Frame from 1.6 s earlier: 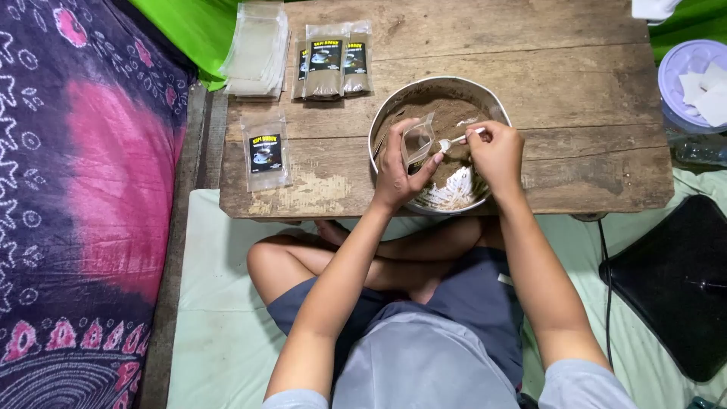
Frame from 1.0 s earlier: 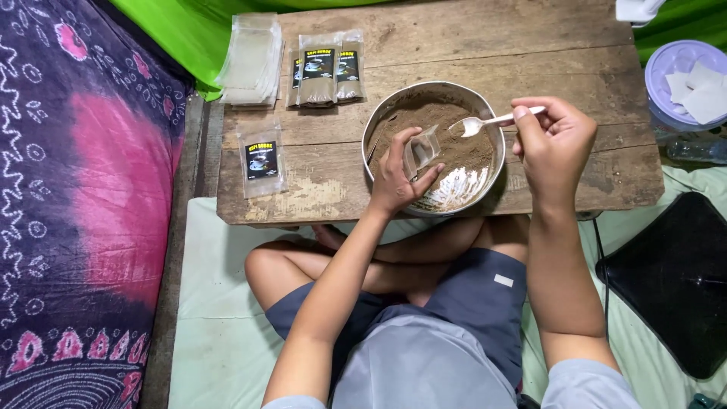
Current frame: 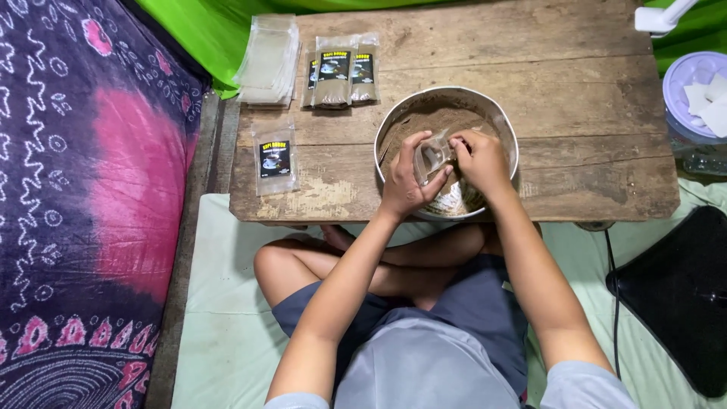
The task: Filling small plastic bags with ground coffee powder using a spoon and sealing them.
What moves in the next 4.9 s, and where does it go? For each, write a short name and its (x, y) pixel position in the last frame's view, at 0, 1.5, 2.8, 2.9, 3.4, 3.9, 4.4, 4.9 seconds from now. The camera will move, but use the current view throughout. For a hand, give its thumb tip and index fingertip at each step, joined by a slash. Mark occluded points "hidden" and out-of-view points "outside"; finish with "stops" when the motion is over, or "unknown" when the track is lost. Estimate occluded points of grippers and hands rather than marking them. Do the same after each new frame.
clear plastic pouch with black coffee label: (431, 159) (432, 159) (431, 160) (431, 159) (437, 158) (395, 158) (421, 176) (427, 169)
small white plastic spoon: (451, 148) (459, 143) (483, 140) (478, 140) (473, 143) (460, 171) hidden hidden
left hand: (448, 169)/(429, 133) (448, 170)/(431, 135) (448, 167)/(432, 135) (448, 168)/(432, 136) (448, 165)/(431, 134) (391, 138)/(385, 116) (396, 146)/(435, 127) (438, 185)/(434, 177)
right hand: (456, 142)/(452, 141) (468, 142)/(470, 148) (505, 132)/(496, 149) (499, 134)/(492, 149) (493, 138)/(489, 154) (473, 167)/(481, 180) (457, 177)/(451, 173) (432, 191)/(430, 184)

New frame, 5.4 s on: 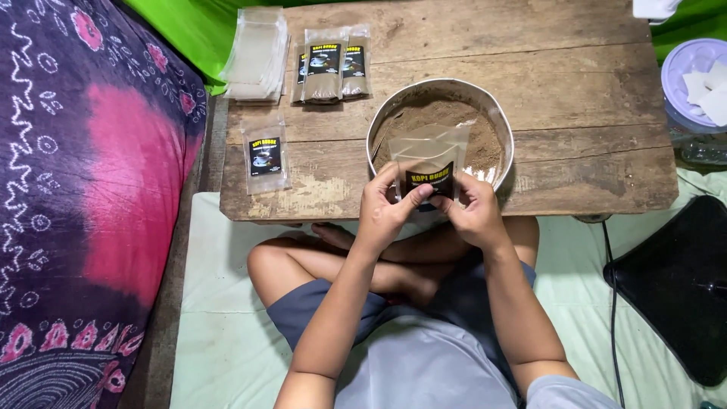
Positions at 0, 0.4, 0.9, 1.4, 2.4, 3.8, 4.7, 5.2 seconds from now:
clear plastic pouch with black coffee label: (428, 173) (435, 192) (435, 202) (428, 205) (427, 225) (430, 231) (436, 196) (406, 189)
left hand: (431, 188)/(424, 168) (435, 201)/(426, 174) (410, 181)/(410, 173) (412, 187)/(413, 199) (425, 203)/(427, 204) (429, 210)/(427, 218) (434, 247)/(411, 192) (375, 189)/(366, 158)
right hand: (427, 200)/(431, 190) (435, 200)/(436, 191) (431, 207)/(434, 195) (425, 204)/(427, 192) (428, 201)/(431, 206) (436, 209)/(438, 216) (478, 165)/(473, 162) (439, 191)/(440, 187)

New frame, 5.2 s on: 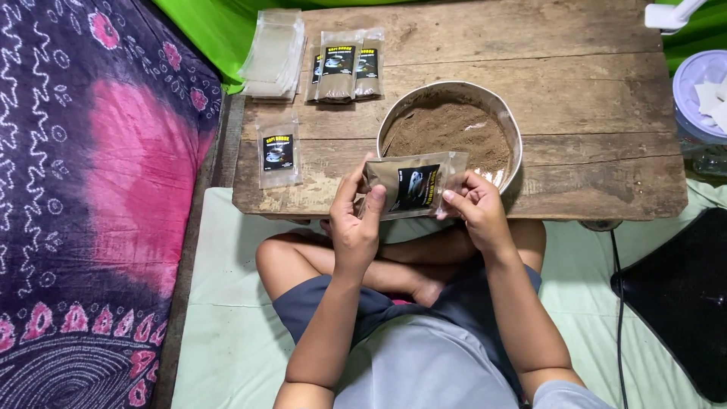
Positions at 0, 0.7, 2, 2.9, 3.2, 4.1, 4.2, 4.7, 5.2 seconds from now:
clear plastic pouch with black coffee label: (413, 186) (407, 191) (415, 234) (424, 219) (411, 202) (400, 195) (400, 196) (391, 197) (383, 204)
left hand: (383, 184)/(375, 154) (414, 218)/(381, 134) (397, 175)/(436, 187) (428, 181)/(434, 175) (387, 167)/(401, 151) (388, 188)/(391, 136) (381, 179)/(394, 142) (335, 180)/(370, 127) (316, 181)/(351, 143)
right hand: (446, 190)/(447, 186) (430, 206)/(433, 205) (434, 183)/(457, 211) (467, 167)/(457, 185) (429, 202)/(433, 224) (433, 198)/(424, 209) (429, 206)/(434, 226) (442, 202)/(427, 209) (439, 206)/(416, 208)

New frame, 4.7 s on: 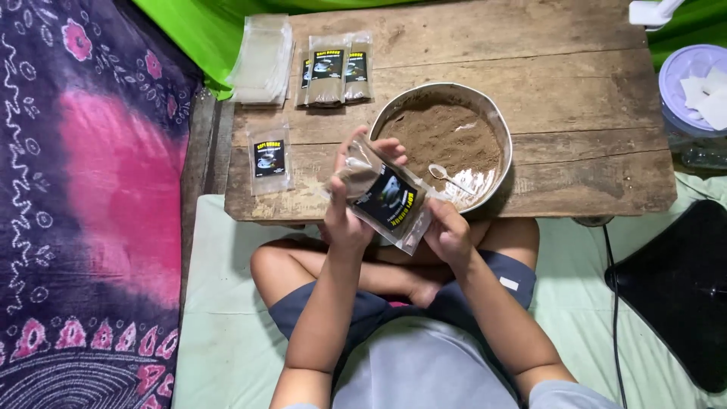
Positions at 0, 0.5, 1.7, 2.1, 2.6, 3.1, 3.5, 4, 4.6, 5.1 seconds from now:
clear plastic pouch with black coffee label: (384, 197) (376, 203) (439, 172) (450, 192) (415, 160) (416, 176) (429, 201) (431, 204) (433, 214) (445, 217)
left hand: (327, 181)/(361, 127) (307, 182)/(343, 143) (423, 193)/(432, 185) (418, 198)/(435, 208) (381, 171)/(406, 159) (378, 151)/(409, 138) (427, 179)/(440, 183) (414, 173)/(417, 175) (424, 189)/(428, 186) (422, 221)/(432, 217)
right hand: (435, 200)/(420, 207) (432, 204)/(409, 207) (480, 158)/(460, 174) (482, 170)/(464, 180) (455, 176)/(455, 210) (450, 197)/(453, 217) (461, 184)/(451, 196) (473, 167)/(449, 180) (469, 177)/(451, 192) (454, 183)/(450, 206)

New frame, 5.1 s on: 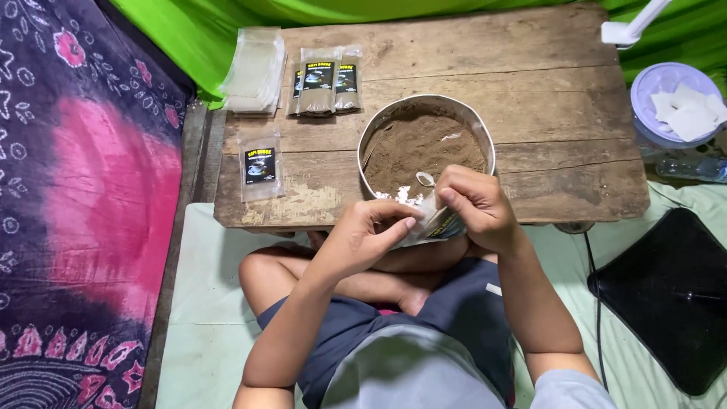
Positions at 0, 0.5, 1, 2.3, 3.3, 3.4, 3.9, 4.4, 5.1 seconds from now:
clear plastic pouch with black coffee label: (432, 222) (421, 217) (427, 205) (425, 171) (431, 181) (428, 181) (432, 181) (383, 163) (387, 161)
small white plastic spoon: (431, 183) (431, 183) (431, 183) hidden hidden hidden hidden (444, 181) (446, 172)
left hand: (410, 225)/(419, 222) (425, 229)/(425, 221) (431, 216)/(424, 216) (437, 201)/(430, 208) (423, 193)/(410, 204) (425, 191)/(412, 204) (444, 228)/(411, 144) (395, 167)/(377, 121) (376, 149)/(386, 121)
right hand: (440, 189)/(437, 211) (425, 209)/(431, 213) (438, 199)/(434, 215) (437, 192)/(442, 211) (445, 191)/(458, 204) (436, 195)/(450, 203) (447, 179)/(462, 191) (451, 177)/(454, 173) (450, 177)/(460, 174)

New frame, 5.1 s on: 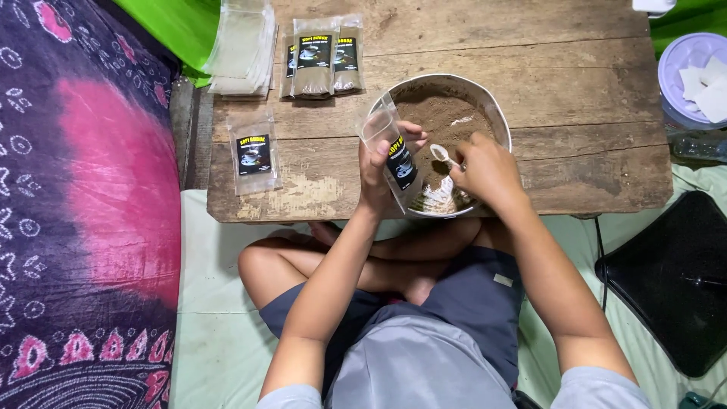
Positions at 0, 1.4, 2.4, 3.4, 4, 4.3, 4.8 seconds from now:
clear plastic pouch with black coffee label: (393, 155) (393, 147) (394, 147) (396, 147) (418, 155) (423, 157) (406, 153)
small white plastic spoon: (451, 161) (442, 144) (442, 140) (453, 130) (513, 110) (466, 130) (493, 124)
left hand: (382, 142)/(391, 110) (422, 156)/(388, 119) (423, 156)/(388, 119) (430, 156)/(393, 119) (450, 166)/(413, 127) (451, 164)/(418, 130) (440, 159)/(402, 126)
right hand: (456, 166)/(466, 163) (450, 143)/(446, 138) (452, 138)/(444, 132) (468, 123)/(459, 123) (538, 99)/(527, 99) (488, 121)/(476, 121) (518, 115)/(503, 119)

